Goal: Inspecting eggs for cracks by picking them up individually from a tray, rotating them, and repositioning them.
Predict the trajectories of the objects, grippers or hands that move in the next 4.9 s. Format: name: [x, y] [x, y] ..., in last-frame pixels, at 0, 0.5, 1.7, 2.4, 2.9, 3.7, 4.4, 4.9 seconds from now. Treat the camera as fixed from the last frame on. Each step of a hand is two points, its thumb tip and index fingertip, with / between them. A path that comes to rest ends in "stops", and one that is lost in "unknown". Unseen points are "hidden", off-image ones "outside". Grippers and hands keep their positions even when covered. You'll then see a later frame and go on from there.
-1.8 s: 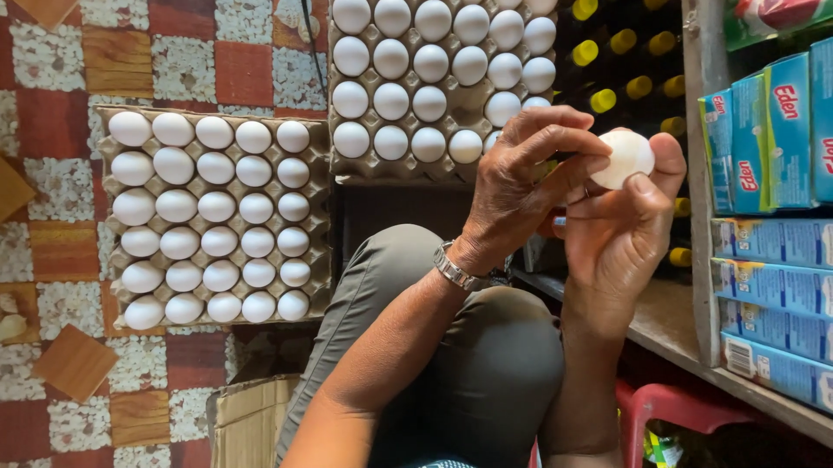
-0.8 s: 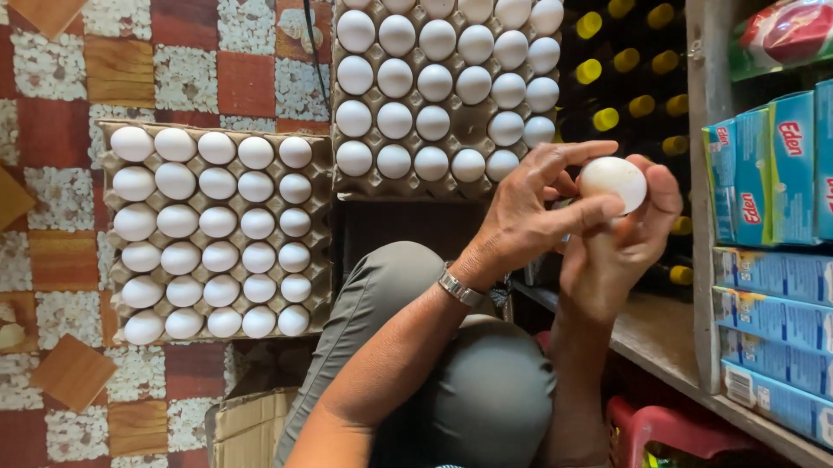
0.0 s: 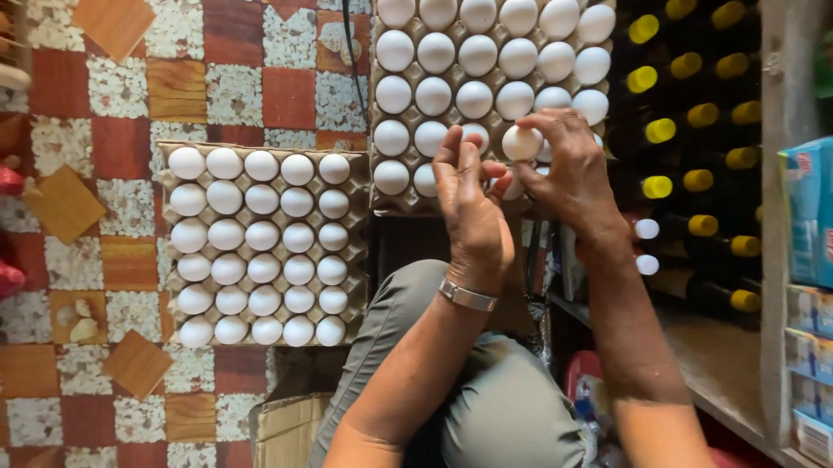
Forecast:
white egg: [515, 100] [515, 100] [518, 95] [583, 30] [597, 55] [669, 32] [652, 35] [645, 41]
left hand: [468, 147]/[461, 132] [462, 100]/[463, 91] [455, 44]/[462, 30] [590, 54]/outside [627, 95]/outside [654, 83]/outside [645, 82]/outside [644, 76]/[641, 7]
right hand: [522, 162]/[521, 120] [514, 157]/[511, 128] [509, 112]/[513, 80] [615, 51]/[618, 7] [652, 57]/[614, 34] [719, 73]/[739, 15] [647, 83]/[717, 29] [627, 88]/[704, 26]

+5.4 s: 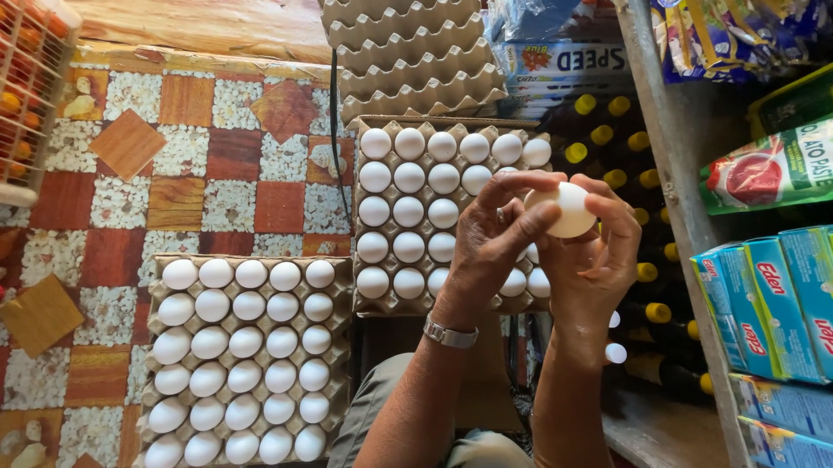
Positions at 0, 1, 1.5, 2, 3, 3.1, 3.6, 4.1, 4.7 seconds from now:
white egg: [562, 209] [567, 215] [574, 219] [580, 223] [573, 217] [574, 217] [574, 217] [569, 222] [590, 225]
left hand: [560, 212]/[556, 182] [545, 201]/[566, 175] [543, 206]/[567, 170] [542, 203]/[567, 173] [571, 258]/[563, 179] [571, 257]/[564, 174] [577, 256]/[563, 176] [567, 254]/[564, 183] [577, 251]/[572, 174]
right hand: [546, 233]/[607, 210] [540, 230]/[571, 209] [556, 247]/[607, 190] [571, 255]/[614, 200] [551, 248]/[615, 201] [552, 246]/[616, 202] [555, 245]/[619, 207] [555, 252]/[617, 206] [574, 255]/[644, 206]

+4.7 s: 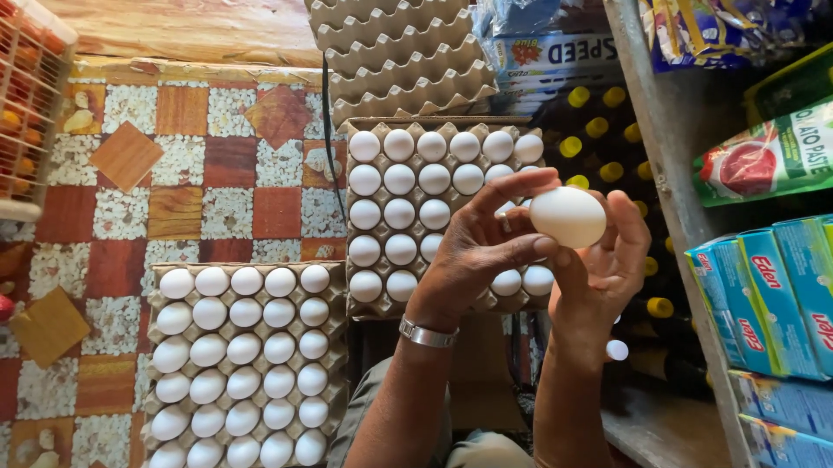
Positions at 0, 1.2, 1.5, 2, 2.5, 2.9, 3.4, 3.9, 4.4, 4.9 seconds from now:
white egg: [568, 217] [539, 227] [553, 223] [550, 216] [553, 220] [562, 225] [554, 221] [553, 224] [525, 205] [464, 209]
left hand: [550, 245]/[546, 166] [495, 179]/[512, 172] [481, 174]/[503, 194] [562, 249]/[544, 178] [555, 234]/[548, 176] [532, 201]/[546, 180] [558, 247]/[548, 181] [557, 250]/[547, 183] [412, 162]/[414, 157] [409, 161]/[411, 155]
right hand: [554, 248]/[624, 196] [516, 246]/[571, 205] [532, 249]/[589, 203] [539, 242]/[581, 200] [534, 240]/[593, 201] [548, 254]/[598, 200] [534, 242]/[591, 205] [528, 242]/[587, 206] [509, 221]/[541, 180] [464, 224]/[460, 194]

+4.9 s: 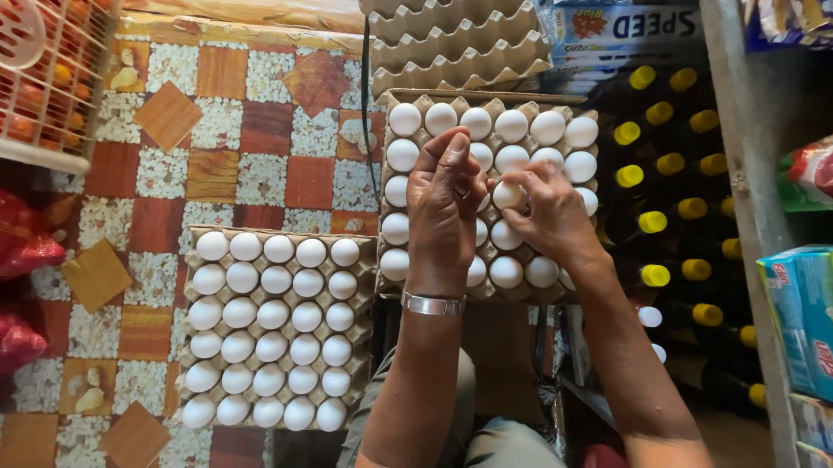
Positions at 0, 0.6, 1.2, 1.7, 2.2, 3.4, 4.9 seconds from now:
white egg: [512, 160] [512, 160] [512, 160] [512, 163] [513, 163] [586, 172] [620, 183]
left hand: [461, 140]/[462, 134] [461, 140]/[462, 133] [458, 140]/[462, 134] [466, 143]/[466, 137] [468, 144]/[469, 137] [603, 213]/[583, 129] [634, 226]/[622, 148]
right hand: [506, 211]/[505, 179] [503, 211]/[506, 183] [501, 210]/[502, 184] [521, 179]/[507, 152] [522, 180]/[508, 152] [595, 205]/[629, 151] [661, 201]/[663, 166]

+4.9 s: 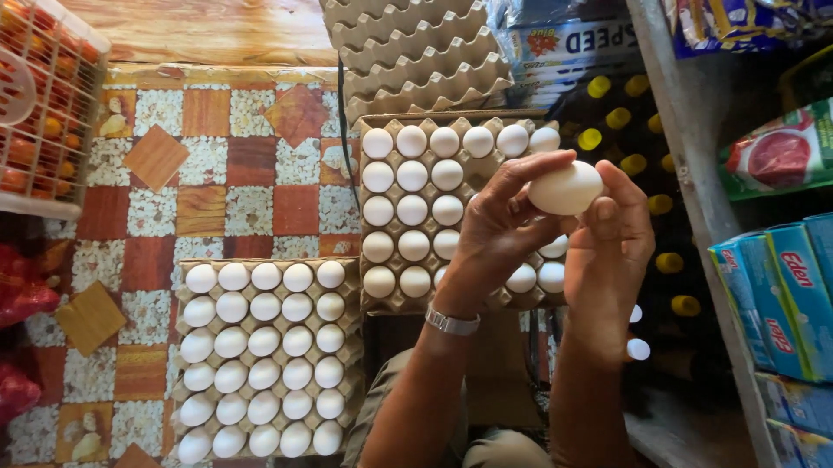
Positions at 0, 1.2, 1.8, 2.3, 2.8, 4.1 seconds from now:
white egg: [565, 187] [594, 198] [589, 202] [587, 201] [572, 200] [557, 192]
left hand: [582, 226]/[563, 155] [603, 225]/[598, 164] [603, 244]/[589, 165] [598, 227]/[591, 159] [551, 186]/[567, 145] [525, 178]/[548, 165]
right hand: [607, 201]/[608, 168] [579, 213]/[636, 173] [650, 207]/[634, 184] [617, 221]/[633, 180] [554, 222]/[603, 181] [561, 204]/[591, 178]

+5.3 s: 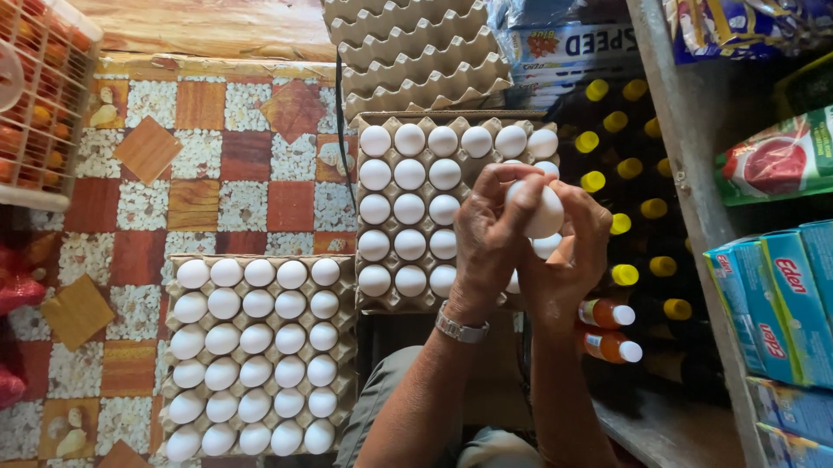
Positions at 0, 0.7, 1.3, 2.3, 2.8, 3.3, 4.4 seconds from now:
white egg: [535, 209] [570, 197] [574, 210] [568, 200] [570, 208] [581, 198] [472, 170]
left hand: [514, 169]/[541, 169] [598, 234]/[561, 139] [545, 177]/[564, 165] [584, 222]/[565, 155] [543, 179]/[556, 162] [543, 195]/[536, 154] [385, 156]/[384, 150]
right hand: [526, 205]/[565, 189] [560, 215]/[607, 190] [552, 228]/[610, 194] [541, 215]/[602, 183] [553, 234]/[598, 183] [616, 210]/[599, 175] [465, 182]/[473, 154]

